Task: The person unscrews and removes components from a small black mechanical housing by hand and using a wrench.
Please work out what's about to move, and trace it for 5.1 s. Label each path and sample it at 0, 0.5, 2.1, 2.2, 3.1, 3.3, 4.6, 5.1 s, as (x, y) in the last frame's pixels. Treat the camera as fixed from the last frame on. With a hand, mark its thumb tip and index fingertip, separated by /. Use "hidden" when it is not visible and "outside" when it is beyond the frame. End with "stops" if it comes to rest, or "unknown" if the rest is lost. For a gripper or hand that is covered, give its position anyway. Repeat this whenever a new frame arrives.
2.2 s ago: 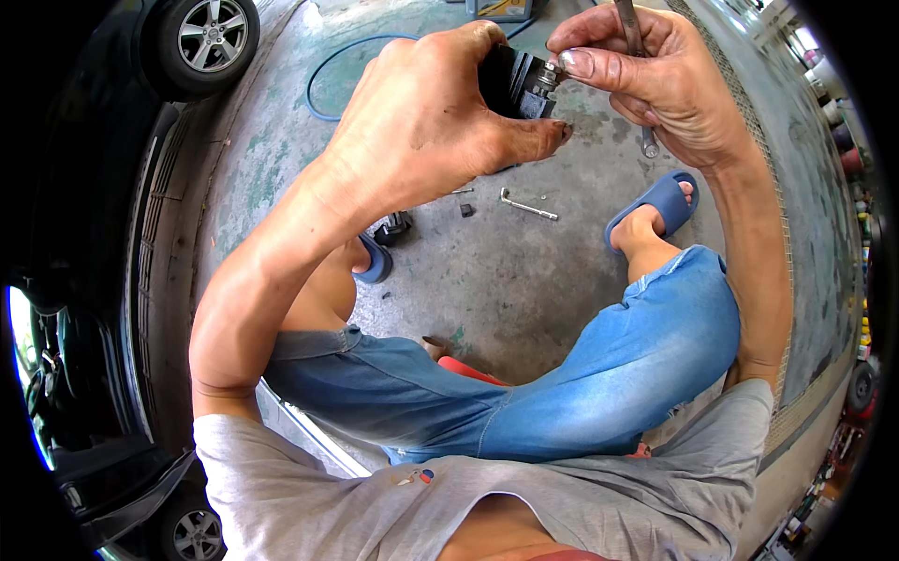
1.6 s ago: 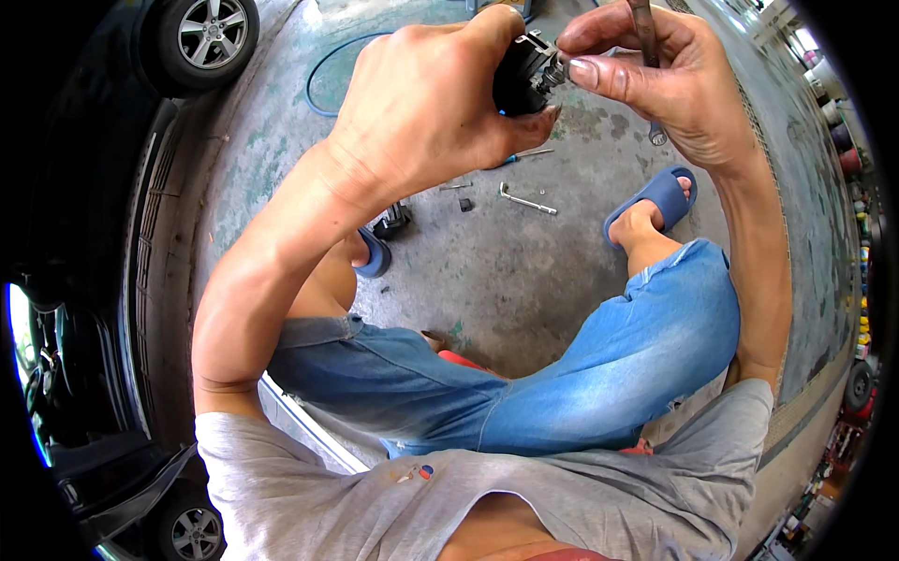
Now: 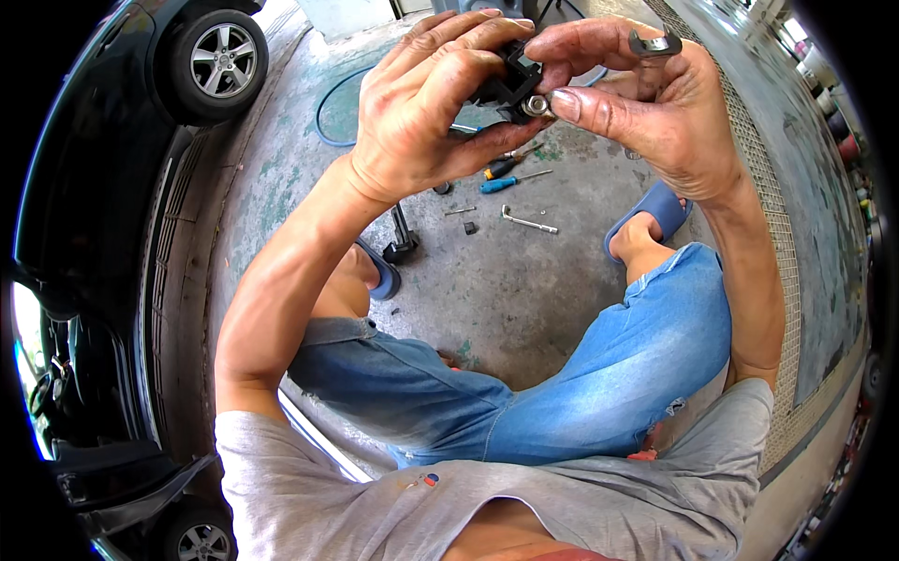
metal combination wrench: (648, 77) (649, 78) (639, 74) (638, 74) (636, 73) (636, 72) (631, 68) (614, 71)

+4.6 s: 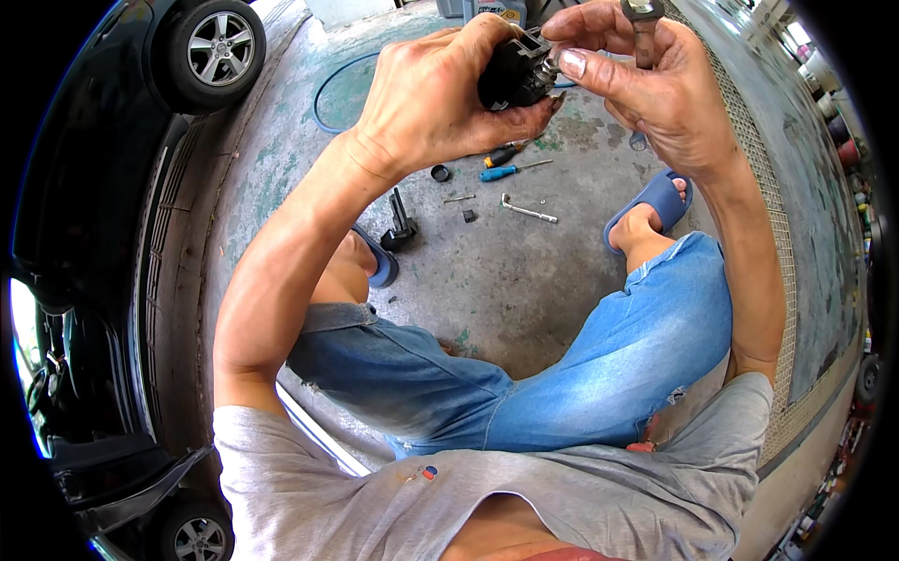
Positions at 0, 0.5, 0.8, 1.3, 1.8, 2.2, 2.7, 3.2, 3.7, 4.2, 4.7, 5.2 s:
black ribbed mechanical housing: (514, 73) (510, 75) (508, 76) (507, 78) (509, 78) (508, 79) (509, 80) (506, 74) (509, 76) (506, 74) (501, 69) (491, 53)
metal combination wrench: (643, 56) (626, 59) (620, 59) (616, 62) (615, 62) (613, 64) (616, 65) (620, 51) (620, 65) (613, 63) (616, 65) (628, 63)
left hand: (542, 111)/(518, 45) (550, 116)/(500, 92) (540, 118)/(495, 81) (543, 123)/(492, 90) (543, 119)/(493, 99) (541, 120)/(488, 102) (539, 118)/(485, 99) (531, 110)/(497, 60) (530, 112)/(510, 47) (533, 111)/(493, 71) (539, 108)/(483, 88) (538, 86)/(498, 71)
right hand: (564, 63)/(550, 34) (555, 66)/(545, 47) (553, 67)/(542, 50) (550, 70)/(541, 52) (552, 74)/(542, 56) (551, 73)/(541, 54) (551, 74)/(542, 55) (572, 66)/(551, 26) (590, 82)/(543, 24) (587, 85)/(543, 25) (582, 80)/(544, 29) (589, 68)/(547, 17)

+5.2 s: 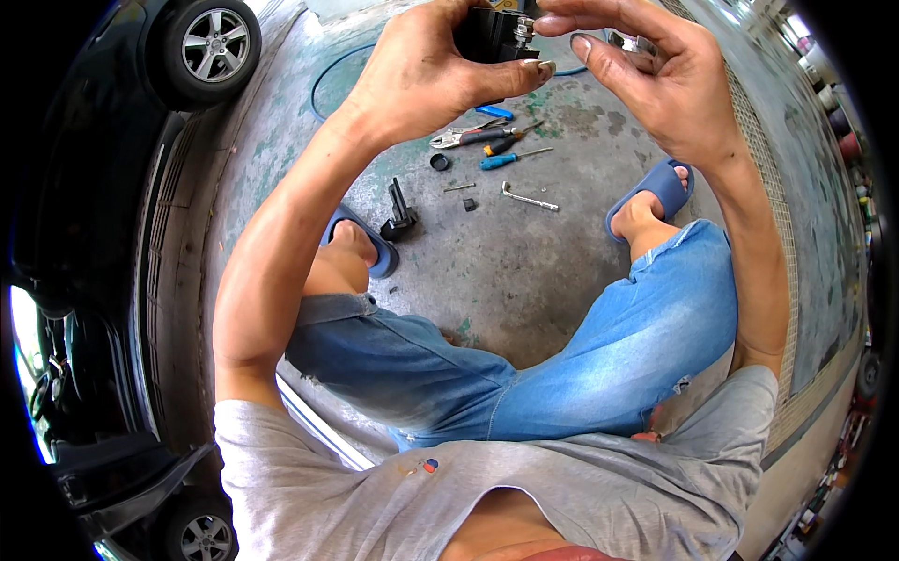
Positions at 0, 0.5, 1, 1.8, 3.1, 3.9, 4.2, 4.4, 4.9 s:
black ribbed mechanical housing: (492, 36) (497, 40) (518, 57) (531, 66) (503, 60) (476, 73) (475, 102) (466, 109) (478, 113)
metal combination wrench: (632, 45) (647, 33) (648, 53) (625, 55) (627, 57) (617, 73) (636, 44) (580, 35) (588, 62)
left hand: (540, 68)/(499, 54) (539, 80)/(497, 22) (527, 85)/(501, 36) (528, 95)/(498, 45) (537, 102)/(492, 64) (541, 110)/(507, 75) (533, 76)/(536, 66) (494, 28)/(539, 61) (486, 5)/(528, 89)
right hand: (592, 50)/outside (581, 43)/outside (598, 53)/(563, 23) (587, 61)/(567, 26) (558, 54)/(547, 35) (548, 61)/(544, 53) (551, 79)/(523, 16) (527, 86)/(489, 27) (536, 99)/(520, 50)

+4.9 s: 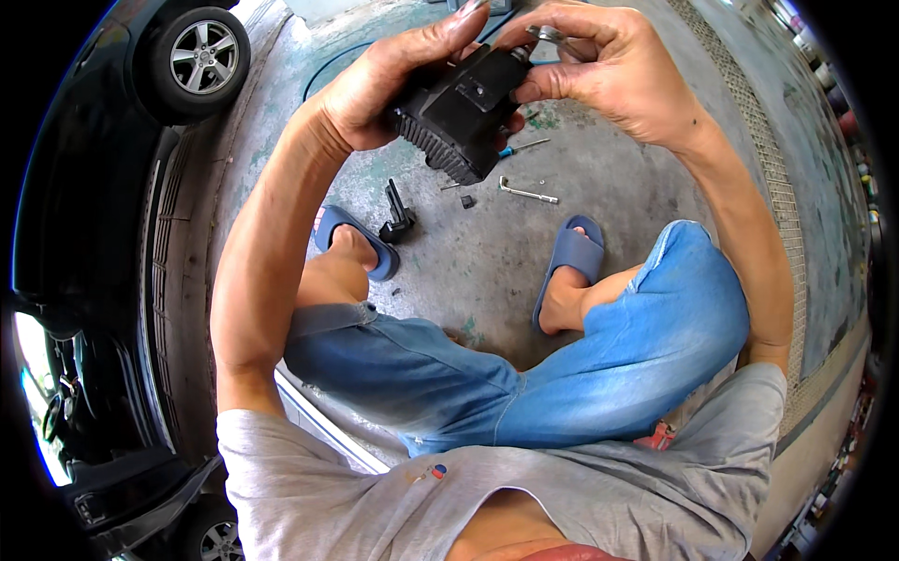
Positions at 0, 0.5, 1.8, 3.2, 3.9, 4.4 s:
black ribbed mechanical housing: (459, 111) (501, 71) (516, 40) stops
metal combination wrench: (570, 49) (644, 39) (661, 65) (658, 78) stops
left hand: outside/(511, 82) (510, 59)/(488, 11) (572, 105)/outside (574, 112)/outside (560, 108)/outside (572, 115)/outside
right hand: (518, 92)/(498, 42) (582, 53)/(568, 8) (593, 55)/(580, 11) (591, 52)/(571, 13) (590, 46)/(568, 14) (592, 42)/(566, 14)

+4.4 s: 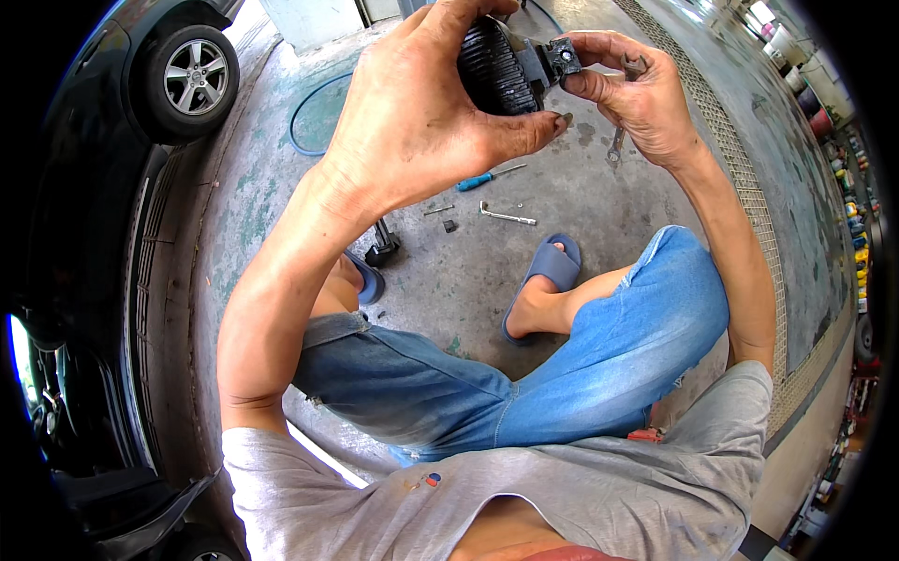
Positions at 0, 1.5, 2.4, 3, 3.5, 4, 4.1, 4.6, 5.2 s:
black ribbed mechanical housing: (506, 69) (508, 67) (515, 66) stops
metal combination wrench: (627, 101) (633, 124) stops
left hand: (559, 126)/(517, 7) (560, 121)/(500, 26) (583, 122)/(517, 1) (582, 122)/(524, 3) (580, 124)/(525, 2) (573, 120)/(524, 2) stops
right hand: (572, 69)/(549, 45) (583, 42)/(576, 72) (598, 21)/(588, 65) (600, 24)/(583, 59) unknown

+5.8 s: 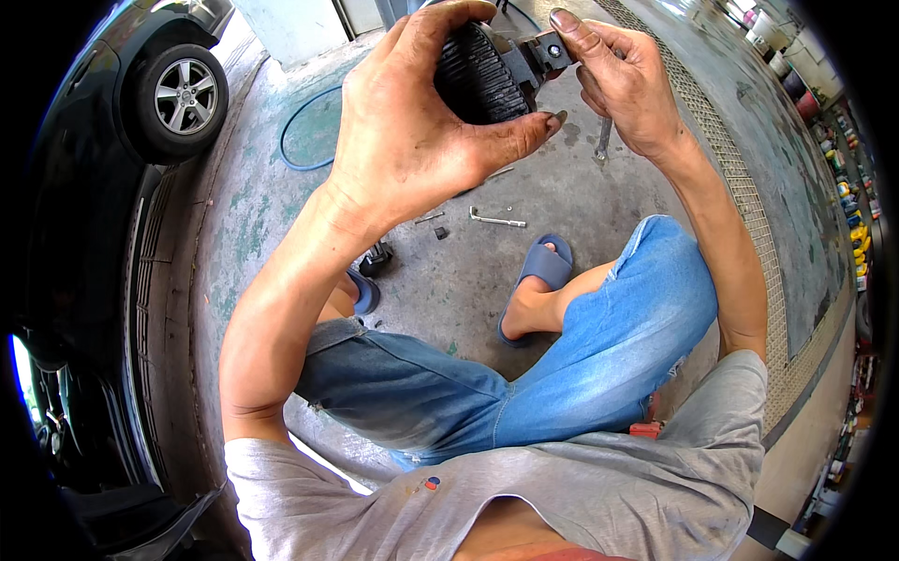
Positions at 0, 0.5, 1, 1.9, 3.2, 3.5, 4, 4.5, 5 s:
black ribbed mechanical housing: (490, 73) (491, 73) (492, 72) (489, 72) (490, 68) (480, 66) (491, 99) (515, 172) (532, 176)
metal combination wrench: (608, 114) (607, 113) (606, 113) (607, 113) (605, 116) (604, 119) (598, 123) (584, 146) hidden
right hand: (564, 29)/(551, 58) (562, 27)/(551, 56) (561, 17)/(561, 68) (559, 18)/(563, 70) (563, 24)/(560, 65) (544, 37)/(528, 43) (537, 49)/(547, 83) (502, 91)/(508, 111) (496, 96)/(502, 115)

